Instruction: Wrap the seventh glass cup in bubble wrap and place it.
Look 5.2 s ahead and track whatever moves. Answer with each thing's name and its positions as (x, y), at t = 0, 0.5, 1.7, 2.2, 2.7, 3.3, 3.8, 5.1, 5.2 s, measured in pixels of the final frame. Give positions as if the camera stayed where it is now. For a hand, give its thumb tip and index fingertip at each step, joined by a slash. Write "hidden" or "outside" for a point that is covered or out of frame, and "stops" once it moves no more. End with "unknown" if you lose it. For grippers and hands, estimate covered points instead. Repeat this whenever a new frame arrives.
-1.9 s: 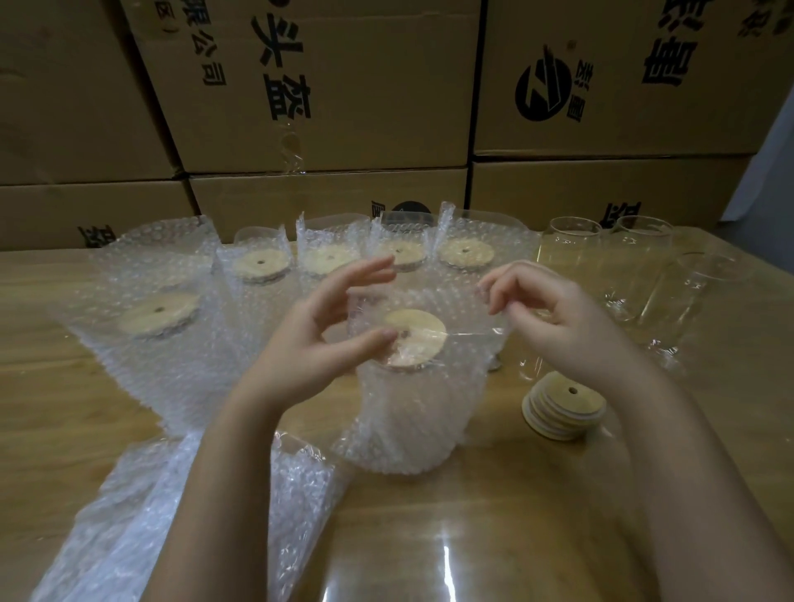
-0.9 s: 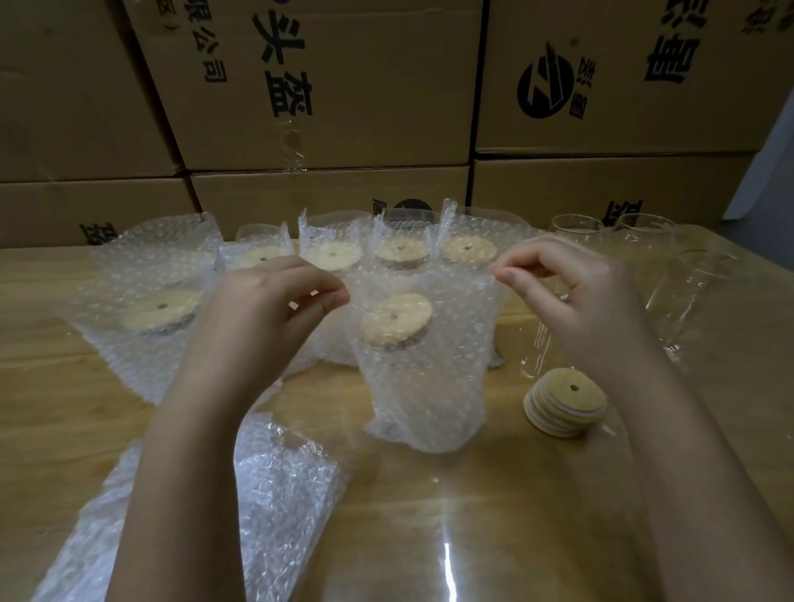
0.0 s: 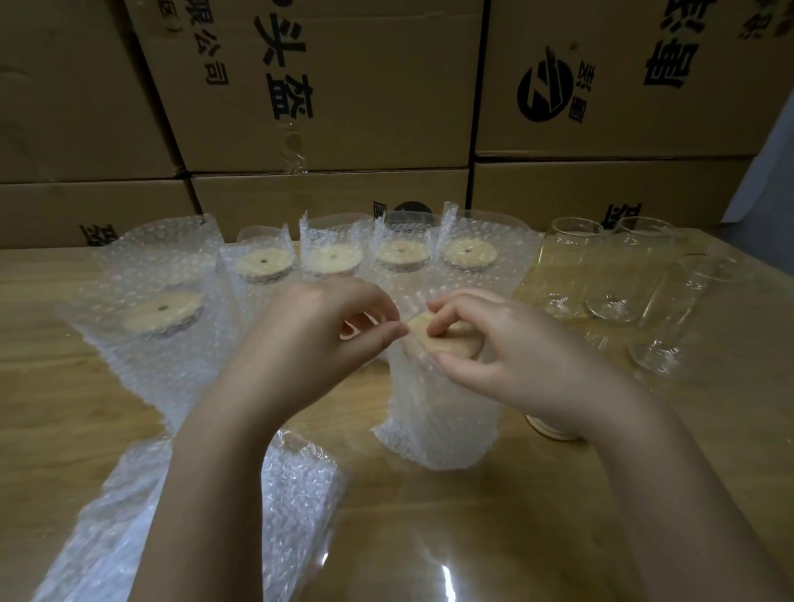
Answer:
clear glass cup: (442, 395) (442, 388) (428, 386) (427, 388) (427, 382) (420, 380) (419, 379) (271, 357) (272, 354)
bubble wrap bag: (442, 387) (439, 383) (432, 374) (430, 376) (428, 367) (424, 363) (421, 364) (270, 342) (271, 340)
round wooden lid: (444, 335) (448, 329) (423, 329) (422, 331) (421, 321) (415, 324) (417, 325) (259, 302) (259, 298)
left hand: (406, 330)/(402, 327) (413, 330)/(409, 329) (353, 305)/(354, 301) (365, 306)/(360, 305) (365, 297)/(352, 299) (310, 249)/(327, 255) (447, 426)/(405, 336) (308, 347)/(217, 328) (308, 343)/(217, 324)
right hand: (428, 349)/(422, 328) (416, 356)/(411, 283) (503, 295)/(494, 304) (500, 287)/(497, 295) (492, 287)/(502, 289) (493, 366)/(477, 267) (429, 432)/(434, 374) (449, 399)/(453, 377) (446, 401)/(451, 379)

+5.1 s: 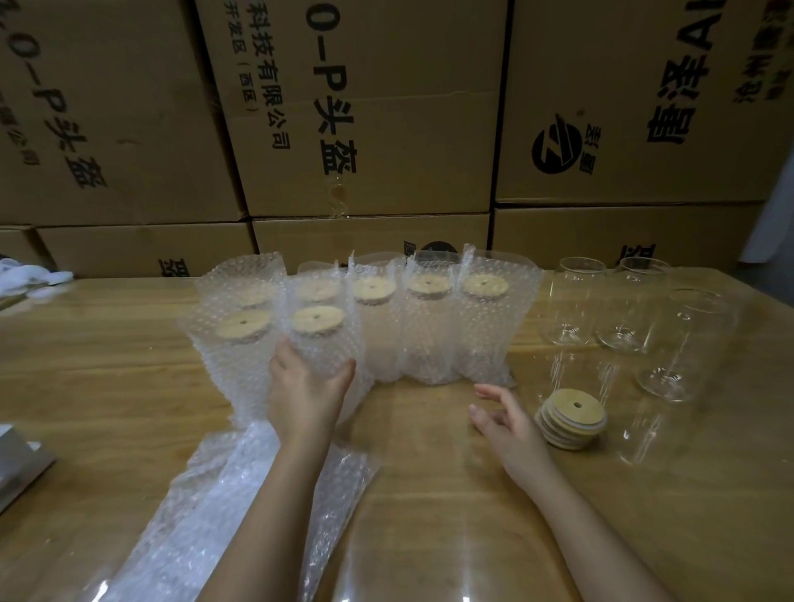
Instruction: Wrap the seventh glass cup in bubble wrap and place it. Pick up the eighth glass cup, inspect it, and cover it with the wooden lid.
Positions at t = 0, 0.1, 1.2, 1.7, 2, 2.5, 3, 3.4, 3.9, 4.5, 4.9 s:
clear glass cup: (682, 346) (682, 346) (682, 346) (682, 346) (682, 346) (682, 346) (682, 346) (682, 346) (682, 346) (682, 344) (641, 327)
left hand: (352, 358)/(281, 340) (352, 355)/(281, 338) (311, 384)/(354, 387) (308, 377)/(346, 387) (306, 382)/(346, 384) (461, 407)/(475, 405) (463, 416)/(467, 425) (440, 413)/(438, 412) (441, 413)/(441, 412) stops
right hand: (467, 408)/(471, 389) (465, 409)/(469, 390) (465, 411)/(466, 394) (465, 411)/(467, 396) (465, 411)/(467, 395) (456, 423)/(451, 403) (462, 428)/(453, 425) (460, 426)/(457, 432) (622, 343)/(619, 345) (637, 372)/(712, 359) (598, 364)/(660, 338)

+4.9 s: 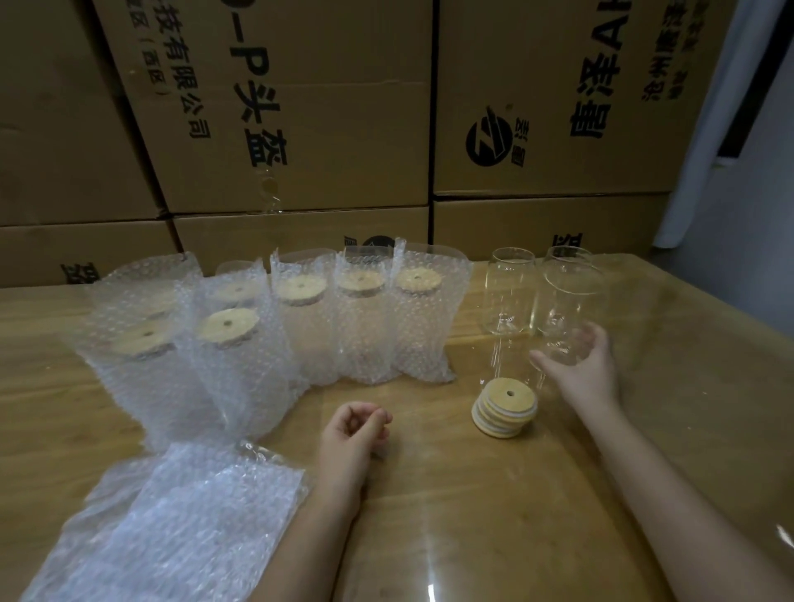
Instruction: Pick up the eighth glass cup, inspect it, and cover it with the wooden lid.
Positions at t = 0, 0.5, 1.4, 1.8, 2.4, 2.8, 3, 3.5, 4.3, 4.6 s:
clear glass cup: (567, 313) (404, 359) (383, 385) (378, 395) (399, 408) (384, 390) (366, 384) (391, 413) (377, 388) (372, 383)
left hand: (380, 414)/(381, 414) (357, 389)/(394, 397) (325, 382)/(344, 383) (329, 381)/(327, 376) (347, 380)/(342, 359) (320, 374)/(331, 365) (312, 381)/(303, 364) (348, 391)/(337, 363) (322, 383)/(318, 361) (327, 386)/(312, 365)
right hand: (529, 351)/(584, 323) (373, 430)/(406, 367) (431, 401)/(435, 360) (432, 391)/(420, 388) (467, 372)/(434, 376) (439, 379)/(429, 356) (430, 391)/(422, 359) (430, 392)/(435, 352) (424, 395)/(430, 361) (418, 401)/(430, 355)

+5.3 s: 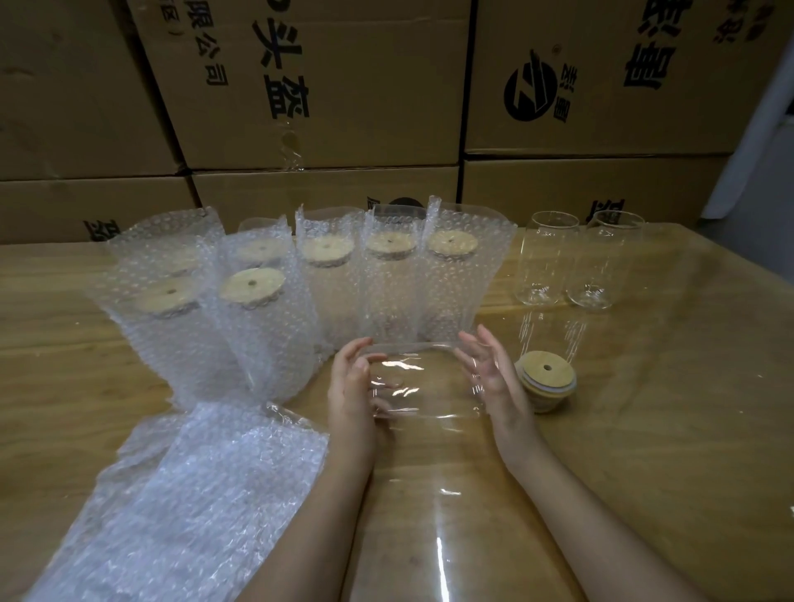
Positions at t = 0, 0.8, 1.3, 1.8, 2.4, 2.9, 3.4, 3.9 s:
clear glass cup: (424, 381) (430, 377) (434, 364) (432, 376) (435, 366) (430, 357) (429, 373) (450, 382)
left hand: (370, 359)/(373, 338) (358, 353)/(369, 337) (384, 357)/(373, 331) (362, 350)/(378, 339) (372, 352)/(368, 330) (367, 350)/(377, 338) (370, 354)/(363, 331) (437, 405)/(423, 334)
right hand: (475, 360)/(470, 326) (430, 398)/(471, 345) (445, 376)/(482, 341) (441, 380)/(470, 341) (448, 383)/(478, 340) (457, 367)/(475, 334) (443, 386)/(466, 349) (453, 368)/(480, 333)

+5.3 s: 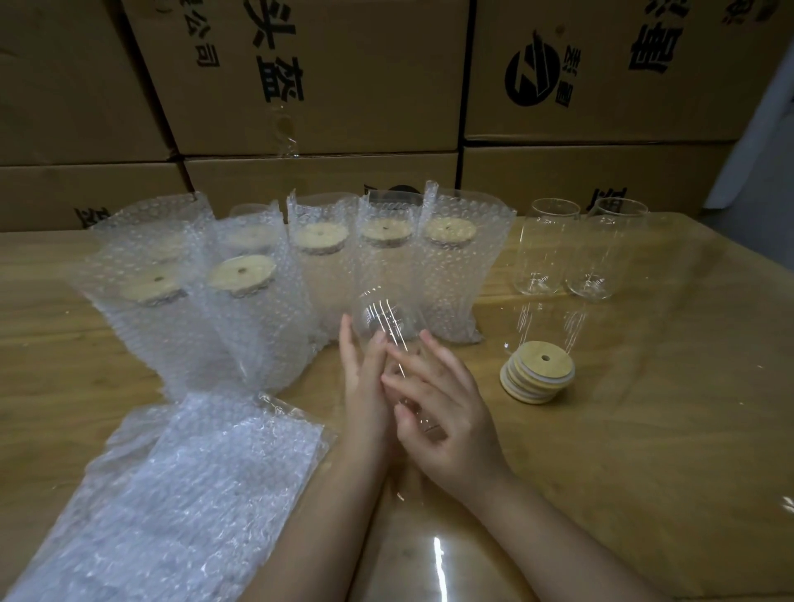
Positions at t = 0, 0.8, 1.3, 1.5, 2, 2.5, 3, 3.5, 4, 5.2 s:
clear glass cup: (403, 360) (427, 358) (434, 349) (423, 344) (399, 340) (402, 372) (416, 365) (421, 367) (399, 351) (418, 337)
left hand: (391, 334)/(358, 305) (449, 358)/(414, 298) (460, 380)/(472, 342) (446, 363)/(459, 331) (397, 338)/(380, 307) (375, 333)/(425, 341) (400, 337)/(427, 326) (363, 335)/(413, 349) (357, 329)/(341, 319) (350, 332)/(373, 324)
right hand: (401, 393)/(383, 371) (461, 331)/(444, 307) (459, 329)/(424, 325) (448, 331)/(441, 305) (389, 389)/(391, 334) (376, 414)/(388, 351) (424, 365)/(428, 314) (443, 341)/(458, 323) (423, 363)/(450, 321) (424, 367)/(448, 319)

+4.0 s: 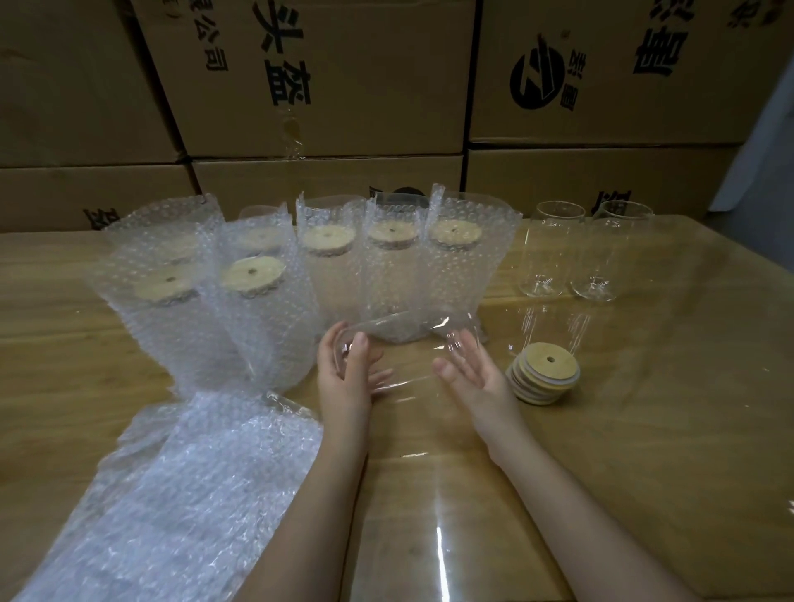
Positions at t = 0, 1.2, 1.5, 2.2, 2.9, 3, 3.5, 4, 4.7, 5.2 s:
clear glass cup: (406, 351) (425, 338) (434, 334) (423, 349) (426, 344) (427, 344) (429, 345) (424, 343) (426, 344) (428, 349)
round wooden lid: (551, 360) (551, 360) (551, 360) (551, 360) (544, 361) (541, 362) (507, 288) (420, 281) (426, 288) (428, 290)
left hand: (365, 329)/(348, 319) (357, 333)/(380, 325) (425, 356)/(393, 321) (457, 387)/(416, 339) (456, 389)/(408, 337) (457, 389)/(407, 337) (455, 388)/(403, 336) (453, 385)/(403, 335) (455, 386)/(407, 337) (421, 330)/(397, 294)
right hand: (429, 364)/(455, 323) (431, 368)/(454, 321) (451, 352)/(471, 309) (441, 372)/(457, 316) (520, 371)/(540, 332) (511, 370)/(540, 328) (480, 299)/(516, 258) (408, 295)/(430, 267) (407, 304)/(431, 276) (401, 367)/(430, 315)

